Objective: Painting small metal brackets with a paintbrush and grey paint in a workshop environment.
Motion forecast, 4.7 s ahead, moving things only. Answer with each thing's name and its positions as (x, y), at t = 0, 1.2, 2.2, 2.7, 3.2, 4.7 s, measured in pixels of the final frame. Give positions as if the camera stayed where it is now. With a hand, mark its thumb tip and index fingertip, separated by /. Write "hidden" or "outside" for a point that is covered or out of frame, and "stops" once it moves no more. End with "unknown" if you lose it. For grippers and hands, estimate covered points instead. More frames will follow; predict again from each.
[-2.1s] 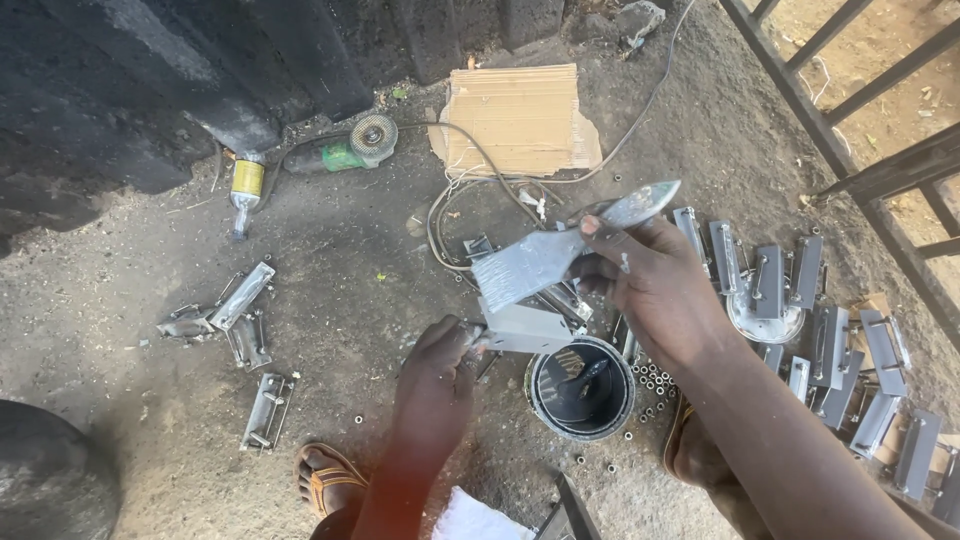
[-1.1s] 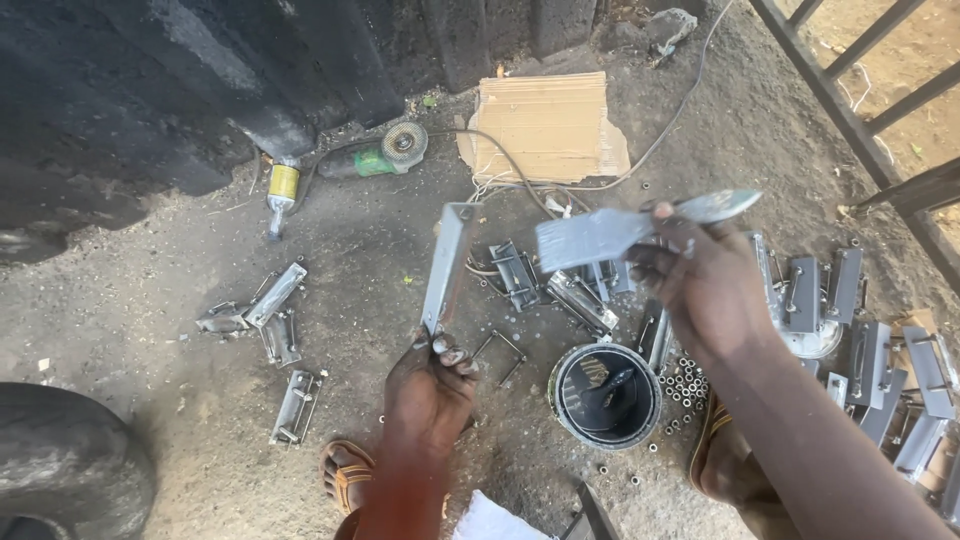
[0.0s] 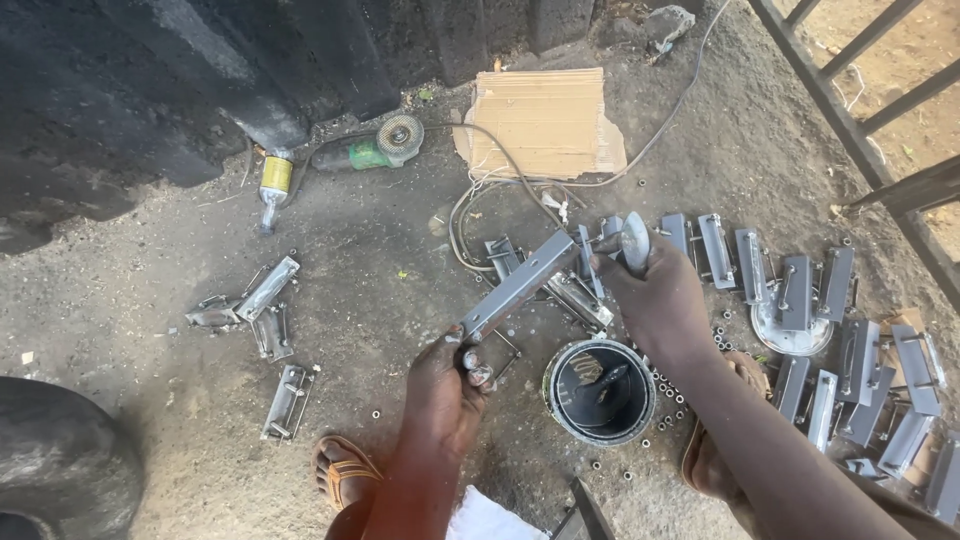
flat paintbrush covered in grey paint: (633, 245) (652, 236) (650, 258) (651, 258) (651, 253) (609, 316)
angled metal bracket with holes: (519, 285) (539, 288) (566, 320) (582, 331) (567, 316) (489, 351)
left hand: (458, 330)/(472, 337) (488, 350)/(476, 371) (516, 387)/(495, 375) (540, 382)/(528, 398) (516, 380)/(502, 369) (469, 358)/(459, 373)
right hand: (596, 258)/(603, 270) (608, 248)/(643, 274) (626, 274)/(648, 297) (639, 281)/(648, 297) (631, 276)/(645, 303) (610, 314)/(613, 311)

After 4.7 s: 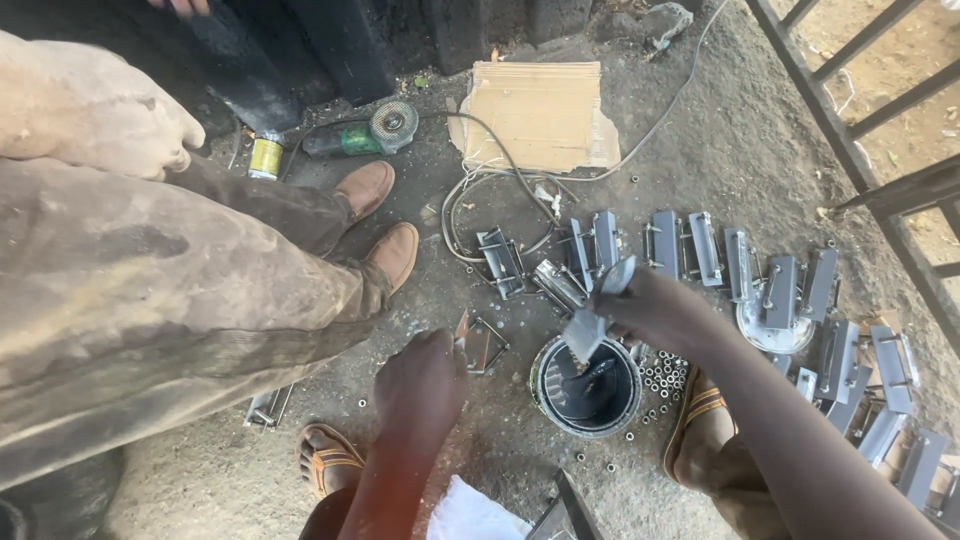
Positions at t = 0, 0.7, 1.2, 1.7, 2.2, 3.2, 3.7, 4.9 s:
flat paintbrush covered in grey paint: (597, 310) (581, 359) (585, 364) (598, 359) (642, 301) (577, 282) (594, 275) (635, 333)
angled metal bracket with holes: (477, 343) (491, 337) (492, 339) (489, 336) (513, 312) (514, 305) (517, 321) (562, 419)
left hand: (457, 350)/(447, 365) (466, 353)/(457, 362) (465, 358)/(459, 363) (456, 351)/(455, 356) (460, 338)/(467, 339) (467, 340)/(463, 354) (468, 345)/(475, 316) (552, 420)/(538, 416)
right hand: (599, 308)/(601, 306) (570, 355)/(566, 348) (575, 364)/(579, 384) (580, 361)/(585, 379) (660, 277)/(652, 281) (596, 267)/(587, 270) (620, 252)/(601, 260) (644, 321)/(636, 335)

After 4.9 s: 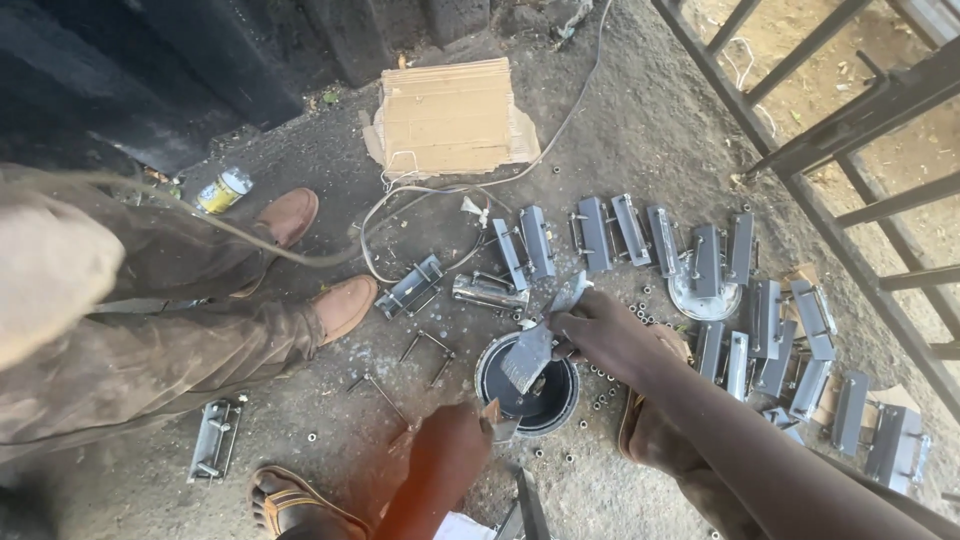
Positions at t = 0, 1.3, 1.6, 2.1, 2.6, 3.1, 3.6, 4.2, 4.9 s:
flat paintbrush covered in grey paint: (546, 330) (527, 302) (519, 303) (530, 290) (562, 245) (596, 238) (573, 252) (546, 275) (546, 239)
angled metal bracket with holes: (498, 422) (474, 338) (471, 328) (463, 320) (467, 324) (478, 328) (467, 320) (468, 321) (456, 326)
left hand: (487, 425)/(475, 422) (416, 419)/(429, 378) (412, 384)/(423, 368) (410, 369)/(415, 361) (415, 392)/(422, 356) (400, 389)/(422, 363) (409, 378)/(423, 351) (404, 376)/(422, 362) (401, 362)/(407, 350)
right hand: (551, 317)/(549, 331) (542, 298)/(531, 306) (539, 293)/(525, 304) (546, 279)/(537, 289) (577, 238)/(562, 241) (617, 222)/(597, 234) (589, 235)/(576, 242) (564, 259)/(548, 271) (562, 235)/(551, 239)

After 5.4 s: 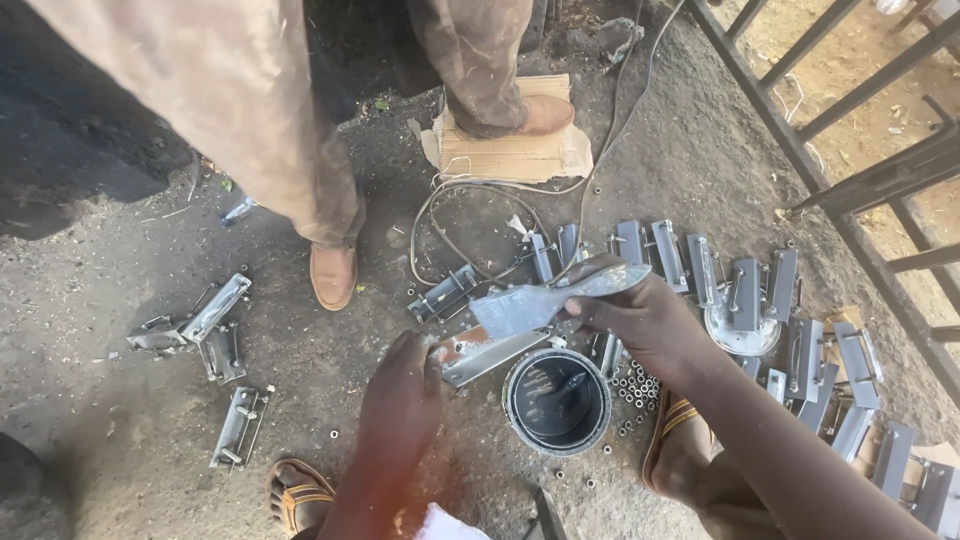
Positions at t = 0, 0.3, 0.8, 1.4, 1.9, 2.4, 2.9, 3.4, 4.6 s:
flat paintbrush covered in grey paint: (557, 300) (558, 301) (585, 276) (577, 281) (583, 278) (552, 302) (611, 265) (602, 276) (575, 289)
angled metal bracket with holes: (492, 348) (508, 345) (518, 343) (515, 344) (506, 333) (496, 342) (496, 329) (508, 329) (494, 324)
left hand: (434, 355)/(430, 352) (435, 347)/(455, 345) (443, 344)/(458, 353) (444, 348)/(463, 341) (438, 345)/(454, 352) (436, 347)/(454, 353) (421, 342)/(444, 346) (430, 340)/(452, 345) (428, 334)/(435, 321)
right hand: (567, 308)/(560, 298) (575, 303)/(563, 300) (600, 278)/(594, 274) (587, 283)/(584, 278) (594, 280)/(584, 264) (575, 326)/(556, 306) (623, 279)/(611, 263) (596, 301)/(588, 284) (586, 296)/(573, 284)

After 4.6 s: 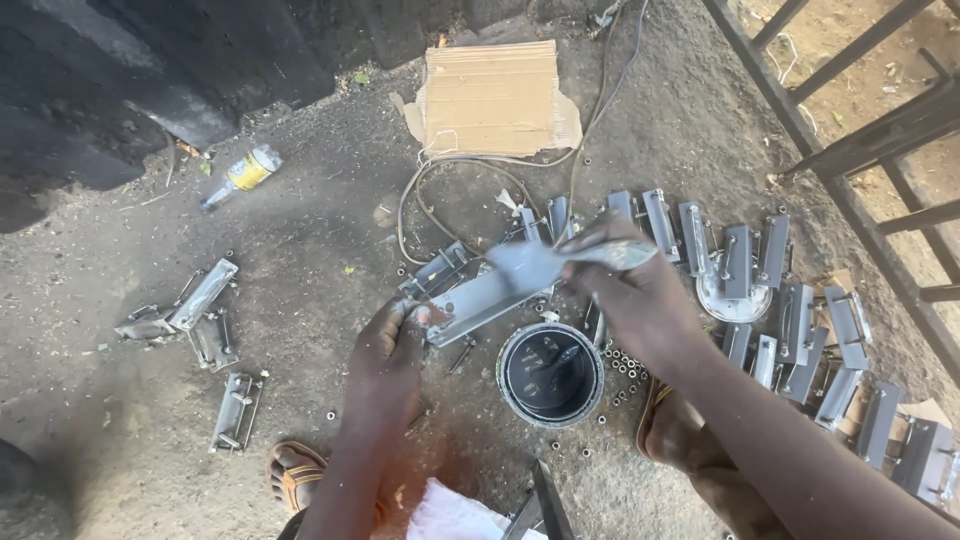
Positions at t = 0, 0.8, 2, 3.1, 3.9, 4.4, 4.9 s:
flat paintbrush covered in grey paint: (567, 261) (604, 236) (602, 233) (548, 262) (546, 283) (594, 239) (596, 250)
angled metal bracket with holes: (486, 300) (487, 298) (494, 300) (501, 316) (501, 323) (492, 315) (497, 307)
left hand: (419, 312)/(426, 299) (411, 307)/(435, 308) (418, 311)/(440, 322) (434, 310)/(458, 325) (439, 317)/(462, 331) (422, 317)/(436, 327) (425, 324)/(447, 326)
right hand: (578, 267)/(564, 256) (612, 244)/(614, 230) (611, 241)/(615, 219) (563, 281)/(563, 252) (562, 303)/(550, 275) (606, 239)/(605, 226) (603, 245)/(594, 246)

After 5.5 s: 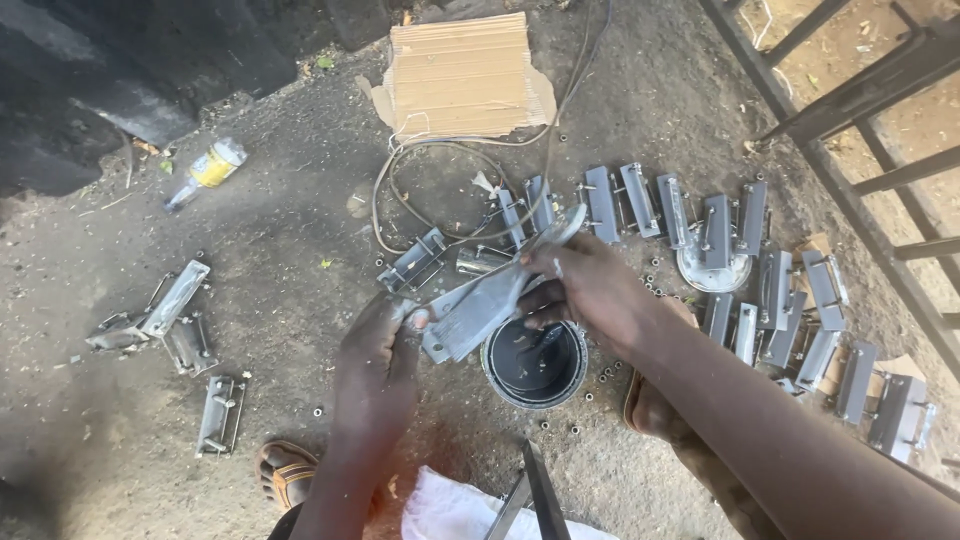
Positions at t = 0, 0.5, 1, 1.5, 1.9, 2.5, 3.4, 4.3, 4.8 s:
flat paintbrush covered in grey paint: (510, 280) (583, 184) (508, 262) (586, 173) (534, 246) (520, 270) (617, 170) (460, 356) (439, 340)
angled metal bracket with holes: (462, 312) (435, 278) (444, 306) (426, 259) (415, 241) (432, 237) (432, 311) (423, 339) (417, 356)
left hand: (405, 324)/(430, 324) (384, 332)/(405, 323) (411, 337)/(420, 339) (403, 343)/(400, 332) (398, 342)/(404, 329) (403, 333)/(434, 334) (381, 331)/(406, 346) (423, 365)/(443, 372) (396, 360)/(407, 350)
right hand: (530, 256)/(522, 262) (598, 177)/(602, 175) (523, 265)/(511, 253) (606, 178)/(605, 174) (564, 263)/(550, 246) (558, 277)/(546, 249) (625, 159)/(630, 155) (465, 359)/(459, 362) (451, 343)/(441, 342)

